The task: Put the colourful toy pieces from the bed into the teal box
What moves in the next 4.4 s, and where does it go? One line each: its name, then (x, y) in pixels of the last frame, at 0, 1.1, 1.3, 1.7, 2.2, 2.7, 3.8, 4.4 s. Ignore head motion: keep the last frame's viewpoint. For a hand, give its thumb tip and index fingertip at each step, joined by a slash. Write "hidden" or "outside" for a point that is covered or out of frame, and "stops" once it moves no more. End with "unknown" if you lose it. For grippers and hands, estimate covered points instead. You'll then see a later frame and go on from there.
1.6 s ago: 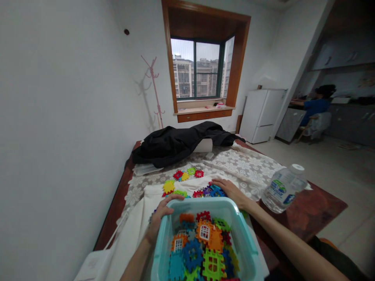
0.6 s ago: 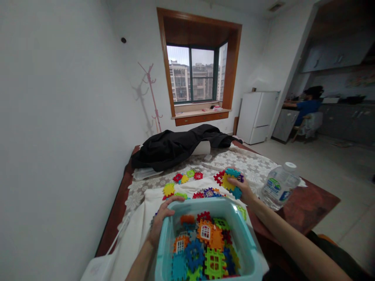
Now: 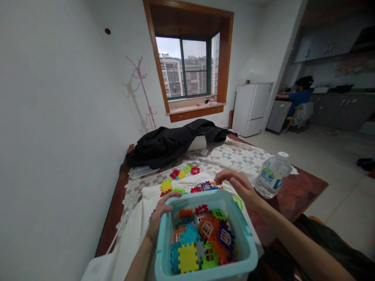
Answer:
handful of purple and blue toy pieces: (206, 187) (200, 188) (197, 190) stops
right hand: (232, 181)/(219, 181) (206, 198)/(196, 188) (202, 199)/(192, 185) (199, 203)/(194, 190) (201, 203)/(193, 188) (201, 202)/(190, 188) (201, 201)/(191, 194) (203, 201)/(192, 192)

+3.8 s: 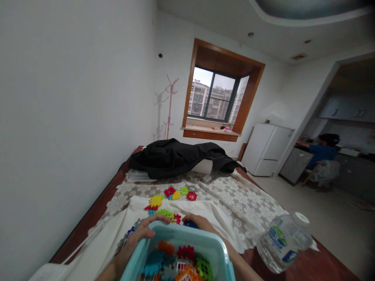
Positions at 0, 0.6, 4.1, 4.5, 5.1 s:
handful of purple and blue toy pieces: (189, 223) (189, 223) (209, 203) (216, 206) outside
right hand: (189, 237)/(181, 223) (191, 238)/(182, 220) (211, 198)/(208, 192) (221, 201)/(214, 190) outside

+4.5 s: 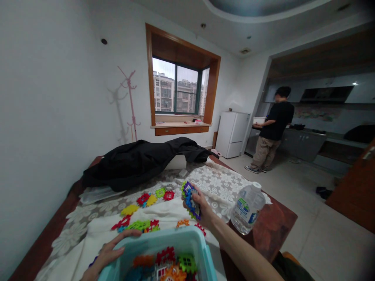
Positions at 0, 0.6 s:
handful of purple and blue toy pieces: (190, 201) outside
right hand: (193, 195)/(187, 185) outside

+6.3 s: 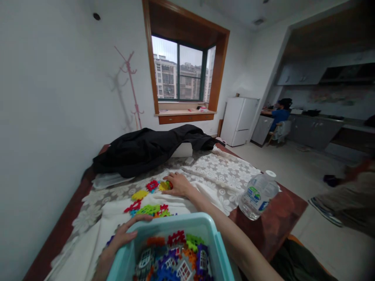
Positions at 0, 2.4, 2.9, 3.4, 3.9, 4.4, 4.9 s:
pile of colourful toy pieces: (148, 210) (148, 210) (148, 210) (148, 210) (148, 210) (140, 226) (138, 225)

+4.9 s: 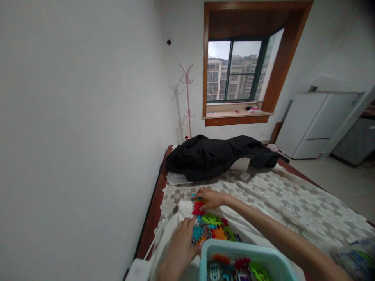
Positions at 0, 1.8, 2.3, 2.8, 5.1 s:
pile of colourful toy pieces: (208, 226) (216, 217) (217, 219) (221, 221) outside
left hand: (199, 245)/(198, 219) (208, 226)/(203, 208) unknown
right hand: (200, 213)/(193, 199) (227, 236)/(216, 209) (230, 237)/(222, 215) (228, 237)/(221, 217) unknown

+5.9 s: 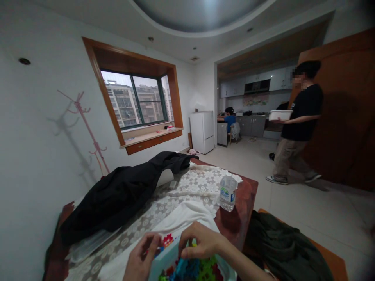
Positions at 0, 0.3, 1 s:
small bunch of red, orange and purple toy pieces: (167, 242) (159, 245) (167, 248)
left hand: (158, 237)/(161, 242) (150, 243)/(147, 235) (160, 250)/(160, 246)
right hand: (180, 260)/(178, 257) (183, 249)/(180, 254) (185, 228)/(181, 224)

